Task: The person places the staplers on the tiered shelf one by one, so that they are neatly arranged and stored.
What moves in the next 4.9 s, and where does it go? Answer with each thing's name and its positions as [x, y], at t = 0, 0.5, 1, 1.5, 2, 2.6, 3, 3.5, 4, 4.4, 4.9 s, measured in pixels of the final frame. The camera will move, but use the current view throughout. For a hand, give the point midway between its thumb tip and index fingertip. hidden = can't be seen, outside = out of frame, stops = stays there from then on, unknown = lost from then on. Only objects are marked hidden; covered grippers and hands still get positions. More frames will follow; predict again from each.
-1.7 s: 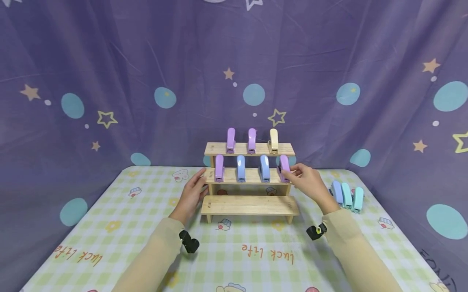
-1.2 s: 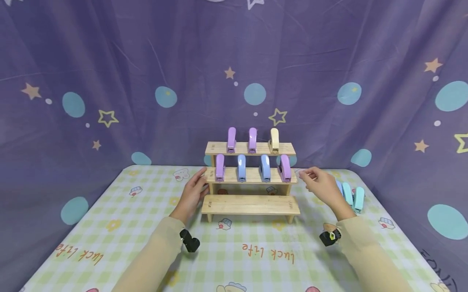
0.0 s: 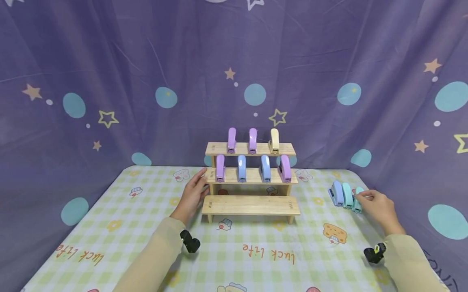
mint green stapler: [358, 199] [359, 198] [359, 199] [359, 198] [360, 197] [359, 193] [344, 193] [315, 197] [286, 200] [261, 201] [238, 201]
right hand: [354, 195] [355, 199] [355, 201] [355, 201] [356, 200] [354, 195] [338, 197] [310, 199] [283, 203] [258, 204] [234, 204]

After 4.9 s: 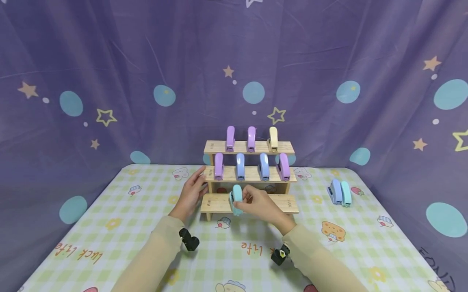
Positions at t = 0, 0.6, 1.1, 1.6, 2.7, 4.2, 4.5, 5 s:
mint green stapler: [237, 200] [227, 196] stops
right hand: [233, 202] [222, 199] [220, 199] [221, 197] [268, 199] [343, 192] stops

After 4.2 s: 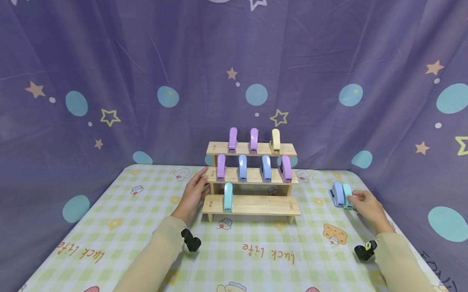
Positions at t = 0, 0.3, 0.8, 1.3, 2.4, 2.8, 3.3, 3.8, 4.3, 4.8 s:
mint green stapler: [348, 195] [348, 196] [347, 196] [348, 196] [351, 193] [340, 194] [321, 199] [300, 201] [276, 201] [260, 200]
right hand: [345, 194] [344, 194] [343, 194] [343, 195] [347, 192] [335, 193] [317, 199] [296, 202] [272, 201] [255, 201]

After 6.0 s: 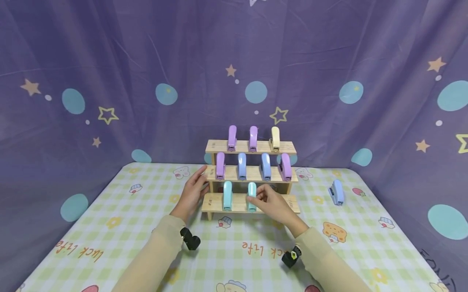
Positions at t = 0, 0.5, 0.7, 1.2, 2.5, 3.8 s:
right hand: [246, 197] [247, 195] [247, 195] [259, 197] [330, 189] [332, 191]

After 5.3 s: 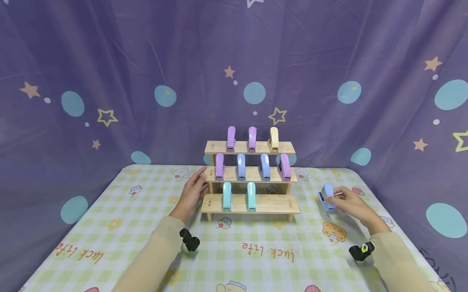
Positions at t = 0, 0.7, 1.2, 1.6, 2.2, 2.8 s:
light blue stapler: [328, 197] [308, 199] [289, 198] [281, 197] stops
right hand: [323, 197] [303, 200] [285, 199] [277, 198] [273, 198] [272, 197]

